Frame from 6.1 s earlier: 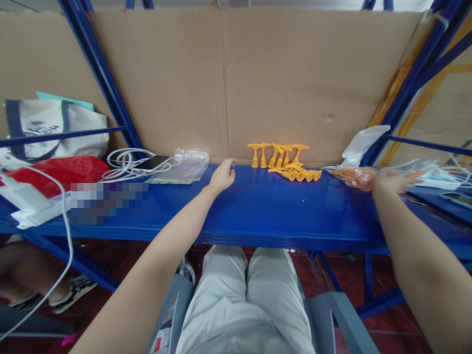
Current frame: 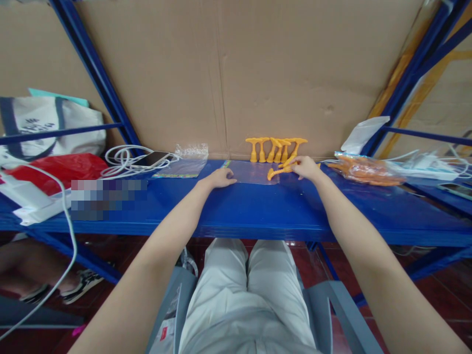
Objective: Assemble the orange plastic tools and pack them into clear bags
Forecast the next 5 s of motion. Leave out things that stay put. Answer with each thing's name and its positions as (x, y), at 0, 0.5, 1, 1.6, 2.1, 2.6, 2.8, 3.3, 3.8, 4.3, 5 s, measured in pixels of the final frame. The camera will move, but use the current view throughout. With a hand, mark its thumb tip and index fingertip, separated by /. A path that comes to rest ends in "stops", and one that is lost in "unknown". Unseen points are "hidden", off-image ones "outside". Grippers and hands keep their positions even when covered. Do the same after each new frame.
clear plastic bag with colorful header: (251, 173) (252, 172) (256, 174) (256, 174) (256, 174) (261, 176) (256, 176) (244, 174) (243, 174) (243, 175) (260, 177)
orange T-shaped plastic tool: (282, 171) (263, 175) (258, 178) (250, 178) (248, 178) (248, 181) (248, 181) (232, 179) (234, 179) (235, 180) (247, 182)
orange T-shaped plastic tool: hidden hidden hidden hidden hidden hidden hidden (296, 168) (291, 164) (281, 168) (267, 171)
left hand: (236, 181)/(233, 179) (234, 177)/(232, 168) (230, 179)/(236, 172) (232, 180)/(236, 172) (233, 176)/(236, 171) (243, 174)/(248, 173) (244, 175)/(248, 179) (225, 171)/(229, 168) (231, 170)/(233, 171) (230, 171)/(233, 175) (237, 165)/(239, 164)
right hand: (292, 167)/(286, 166) (272, 177)/(268, 172) (267, 183)/(265, 178) (258, 184)/(257, 181) (258, 183)/(258, 179) (263, 184)/(257, 178) (263, 181)/(258, 177) (295, 171)/(296, 168) (297, 162)/(295, 158) (285, 158)/(285, 156) (269, 172)/(273, 161)

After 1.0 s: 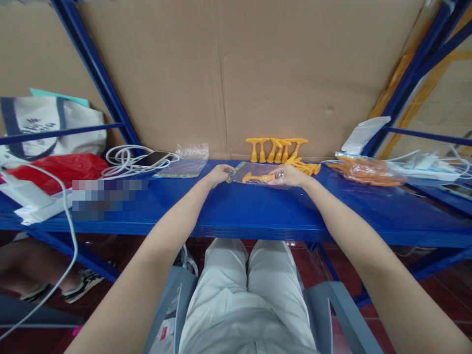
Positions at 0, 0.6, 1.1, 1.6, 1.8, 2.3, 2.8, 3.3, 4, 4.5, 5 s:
clear plastic bag with colorful header: (257, 174) (256, 174) (256, 174) (261, 176) (257, 176) (245, 174) (243, 174) (244, 175) (260, 177) (260, 178) (262, 181)
orange T-shaped plastic tool: (258, 178) (250, 178) (248, 178) (248, 181) (248, 181) (233, 179) (235, 179) (235, 180) (247, 182) (248, 182) (253, 184)
orange T-shaped plastic tool: hidden hidden hidden hidden hidden (296, 168) (291, 164) (281, 168) (267, 171) (269, 175) (262, 175)
left hand: (230, 179)/(236, 172) (232, 180)/(236, 172) (233, 176)/(236, 171) (243, 174)/(249, 173) (244, 175)/(248, 179) (225, 171)/(230, 168) (232, 170)/(233, 171) (231, 171)/(233, 175) (237, 165)/(240, 164) (241, 171)/(240, 167) (243, 162)/(247, 164)
right hand: (267, 183)/(265, 178) (258, 184)/(257, 181) (259, 183)/(259, 179) (263, 184)/(257, 178) (263, 181)/(258, 177) (296, 171)/(296, 168) (298, 162)/(296, 158) (285, 158)/(286, 156) (269, 172)/(273, 161) (271, 180)/(279, 182) (267, 179)/(271, 179)

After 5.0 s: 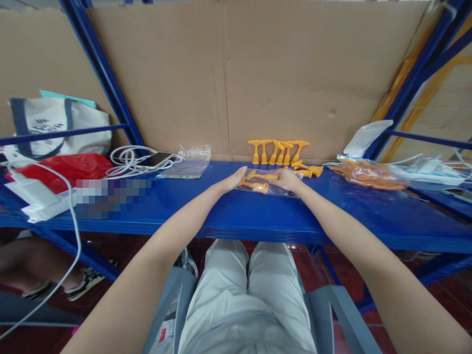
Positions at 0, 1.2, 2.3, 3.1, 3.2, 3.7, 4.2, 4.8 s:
clear plastic bag with colorful header: (264, 183) (255, 176) (251, 176) (244, 176) stops
orange T-shaped plastic tool: (254, 186) (243, 181) (238, 180) stops
orange T-shaped plastic tool: (263, 177) (246, 169) (241, 169) stops
left hand: (244, 164)/(249, 166) (238, 174)/(239, 174) (232, 172)/(233, 169) (177, 168)/(162, 157) (176, 168)/(160, 158) (175, 166)/(161, 159) stops

